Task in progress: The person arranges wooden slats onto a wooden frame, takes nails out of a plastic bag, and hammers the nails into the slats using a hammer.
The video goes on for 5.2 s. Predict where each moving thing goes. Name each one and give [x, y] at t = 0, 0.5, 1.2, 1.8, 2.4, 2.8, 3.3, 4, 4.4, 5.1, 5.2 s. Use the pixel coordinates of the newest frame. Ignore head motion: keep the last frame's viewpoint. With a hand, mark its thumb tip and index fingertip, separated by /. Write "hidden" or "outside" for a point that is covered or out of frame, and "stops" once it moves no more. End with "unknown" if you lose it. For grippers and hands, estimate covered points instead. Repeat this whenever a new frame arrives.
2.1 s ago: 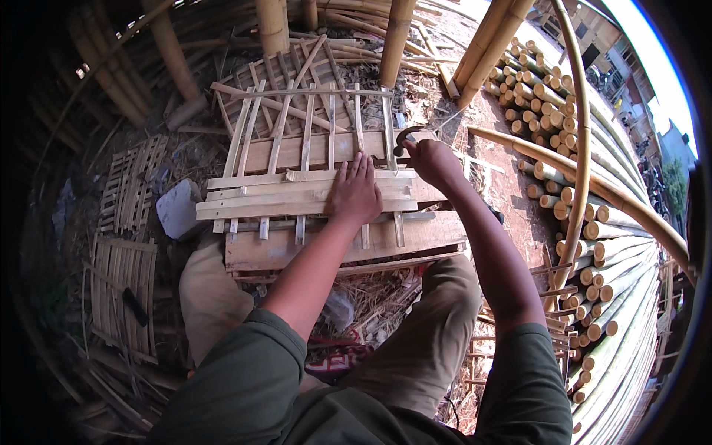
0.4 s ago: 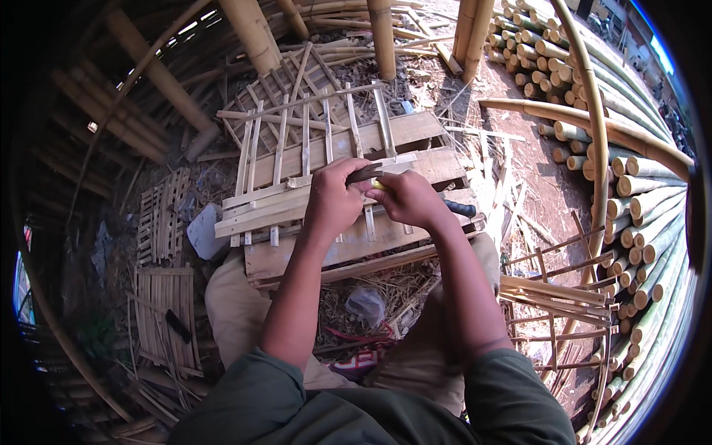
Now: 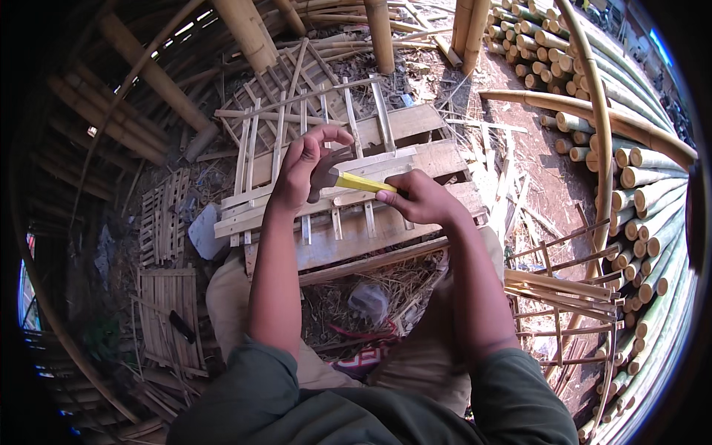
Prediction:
claw hammer with yellow and black handle: [373, 186] [375, 175] [427, 129] [428, 119] [431, 157] [431, 164] [435, 161] [430, 165] [416, 161] [405, 158] [402, 157]
left hand: [316, 139]/[348, 136] [308, 110]/[340, 107] [398, 155]/[395, 146] [400, 161]/[394, 158] [401, 160]/[391, 159] [399, 160]/[391, 160] [398, 160]/[392, 159] [391, 152]/[397, 129] [382, 141]/[382, 135] [373, 136]/[374, 130] [371, 135]/[373, 129]
right hand: [378, 198]/[395, 204] [382, 183]/[398, 188] [426, 138]/[432, 156] [428, 135]/[425, 149] [439, 172]/[453, 192] [440, 175]/[454, 195] [441, 176]/[456, 196] [438, 174]/[452, 180] [422, 169]/[438, 181] [408, 164]/[423, 177] [407, 163]/[421, 176]

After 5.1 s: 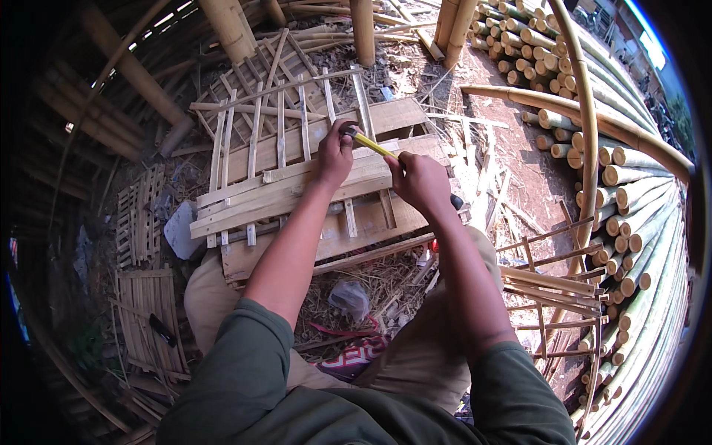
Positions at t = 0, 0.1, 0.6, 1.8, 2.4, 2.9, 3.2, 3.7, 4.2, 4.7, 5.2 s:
claw hammer with yellow and black handle: [385, 154] [382, 153] [396, 145] [389, 135] [398, 131] [424, 131] [445, 132] [466, 138] [447, 138] stops
slatted wooden frame: [291, 157] [291, 157] [291, 157] [290, 161] [291, 157] [308, 154] [323, 152] [349, 149] [342, 153] stops
long pale wooden slat: [294, 169] [294, 169] [294, 169] [294, 170] [295, 167] [311, 161] [328, 161] [356, 160] [349, 163] [340, 161] [342, 166]
left hand: [352, 130]/[353, 124] [350, 130]/[351, 123] [268, 72]/[297, 51] [207, 187]/[202, 194] [206, 189]/[208, 199] [215, 187]/[217, 195] [228, 187]/[226, 190] [256, 183]/[252, 181] [257, 188]/[251, 185] [244, 187]/[242, 189] [243, 192]/[241, 193]
right hand: [389, 160]/[403, 173] [387, 158]/[402, 171] [403, 152]/[416, 171] [387, 163]/[405, 171] [391, 164]/[404, 167] [410, 159]/[423, 165] [427, 158]/[440, 166] [450, 163]/[459, 169] stops

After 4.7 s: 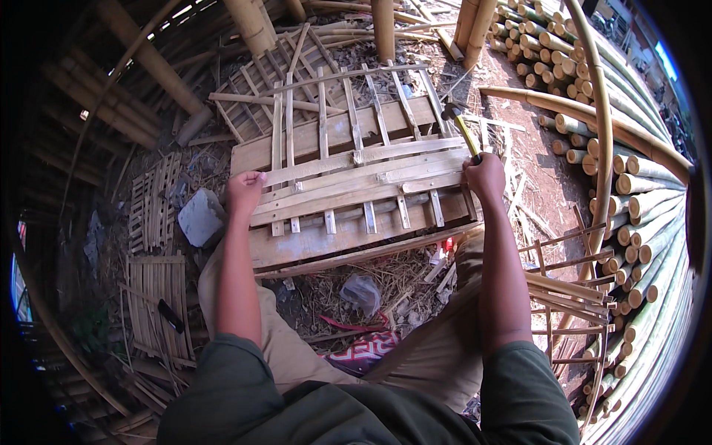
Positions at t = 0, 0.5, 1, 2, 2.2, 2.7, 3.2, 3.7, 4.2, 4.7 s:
claw hammer with yellow and black handle: [467, 138] [470, 139] [504, 143] [524, 156] [515, 157] [499, 153] [467, 136] [460, 134] [462, 129] [467, 140]
slatted wooden frame: [362, 147] [364, 148] [364, 148] [353, 139] [349, 141] [348, 144] [347, 154] [341, 155] stops
long pale wooden slat: [363, 155] [364, 160] [378, 157] [378, 157] [378, 157] [378, 157] [378, 157] [346, 166] stops
gray metal bar: [347, 214] [347, 214] [347, 214] [478, 175] [470, 179] hidden hidden hidden hidden hidden
left hand: [265, 176]/[263, 178] [264, 181]/[261, 182] [330, 160]/[330, 148] [430, 190]/[430, 134] [420, 191]/[426, 136] [403, 207]/[414, 154] [394, 224]/[411, 171] [395, 224]/[410, 171] [397, 223]/[401, 167] [397, 221]/[399, 161]
right hand: [467, 164]/[474, 168] [468, 165]/[476, 167] [490, 163]/[500, 176] [504, 152]/[503, 166] [497, 155]/[496, 165] [476, 161]/[480, 168] [444, 154]/[457, 162] [452, 154]/[457, 156] [458, 149]/[462, 155] [453, 150]/[451, 159]

